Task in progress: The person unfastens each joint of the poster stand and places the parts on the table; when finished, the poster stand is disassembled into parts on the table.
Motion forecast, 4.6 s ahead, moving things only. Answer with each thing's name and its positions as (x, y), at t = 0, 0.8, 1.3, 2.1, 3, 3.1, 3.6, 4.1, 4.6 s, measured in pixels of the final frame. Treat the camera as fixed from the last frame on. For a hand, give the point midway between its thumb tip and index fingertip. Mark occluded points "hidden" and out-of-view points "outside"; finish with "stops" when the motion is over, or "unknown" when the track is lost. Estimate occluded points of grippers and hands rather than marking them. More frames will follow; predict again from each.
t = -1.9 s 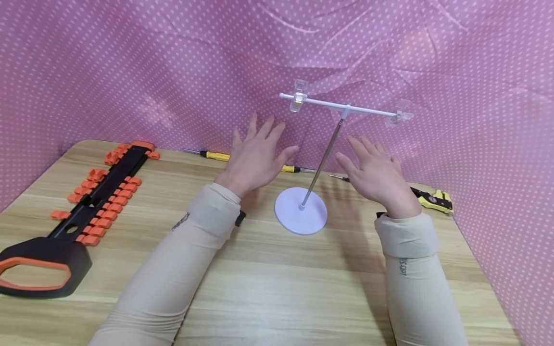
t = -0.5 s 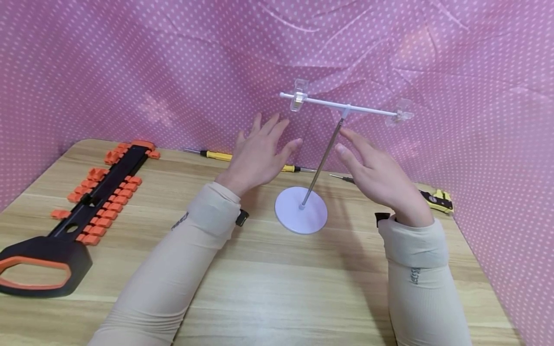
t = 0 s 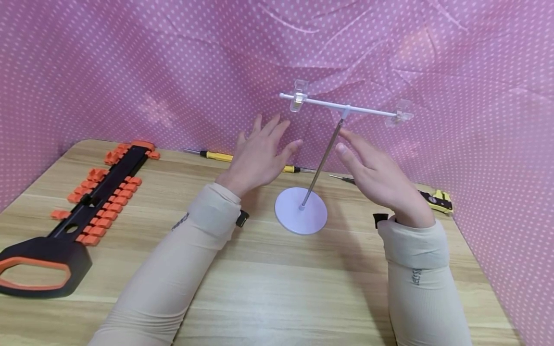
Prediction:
white crossbar with clear clips: (347, 108) (347, 108) (347, 108) (349, 112) (353, 119) (353, 119) (353, 120) (357, 118) (360, 117)
right hand: (333, 136) (331, 132) (338, 122) (338, 126) (336, 127) (335, 127) (337, 128) (341, 125) (343, 123)

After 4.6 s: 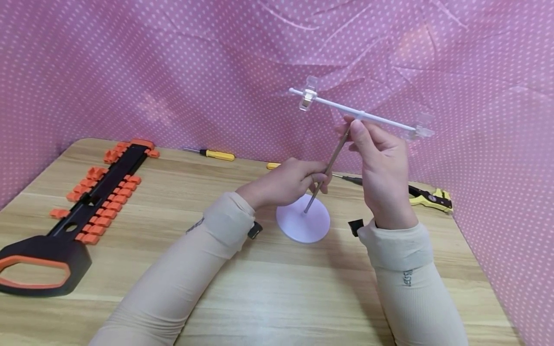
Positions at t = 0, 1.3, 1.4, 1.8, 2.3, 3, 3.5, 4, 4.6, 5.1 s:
white crossbar with clear clips: (360, 114) (386, 111) (387, 110) (388, 110) (394, 110) (392, 110) (386, 112) (383, 114) stops
right hand: (343, 121) (365, 113) (367, 113) (371, 113) (377, 112) (376, 113) (373, 114) (370, 116) stops

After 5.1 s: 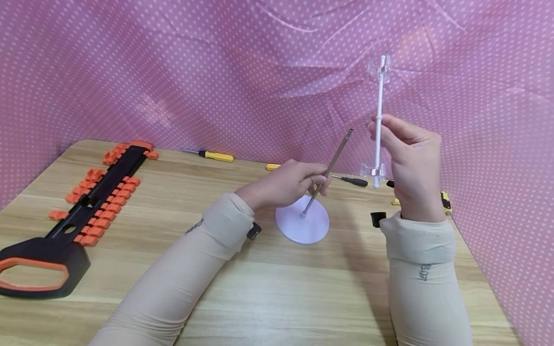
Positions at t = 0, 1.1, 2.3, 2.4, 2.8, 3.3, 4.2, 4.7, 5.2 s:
white crossbar with clear clips: (379, 118) (364, 128) (355, 137) (355, 137) (352, 140) (348, 145) (342, 156) (341, 161) (338, 167)
right hand: (366, 120) (353, 130) (347, 136) (346, 137) (343, 139) (341, 146) (339, 157) (335, 161) (332, 169)

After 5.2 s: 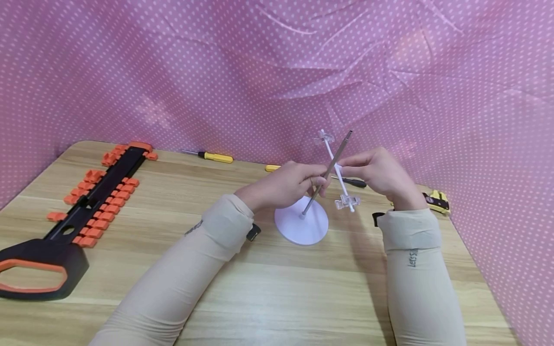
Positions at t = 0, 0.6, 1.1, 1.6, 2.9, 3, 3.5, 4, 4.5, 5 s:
white crossbar with clear clips: (337, 168) (334, 175) (333, 182) (331, 189) (329, 200) (329, 201) (328, 203) (329, 206) stops
right hand: (331, 169) (329, 176) (329, 182) (328, 189) (327, 199) (327, 200) (326, 202) (328, 203) stops

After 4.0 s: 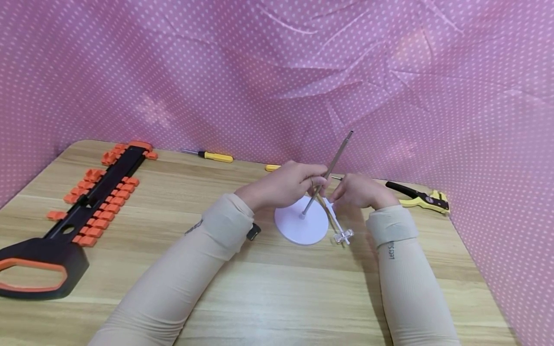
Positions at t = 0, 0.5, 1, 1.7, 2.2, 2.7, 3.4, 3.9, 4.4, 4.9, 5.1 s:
left hand: (321, 185) (320, 186) (321, 185) (320, 185) (320, 185) (320, 185) (321, 186) (322, 184) (322, 183) (325, 184) (319, 198)
right hand: (328, 203) (328, 203) (328, 206) (329, 207) (329, 207) (330, 204) (342, 146) (339, 150) (336, 149) stops

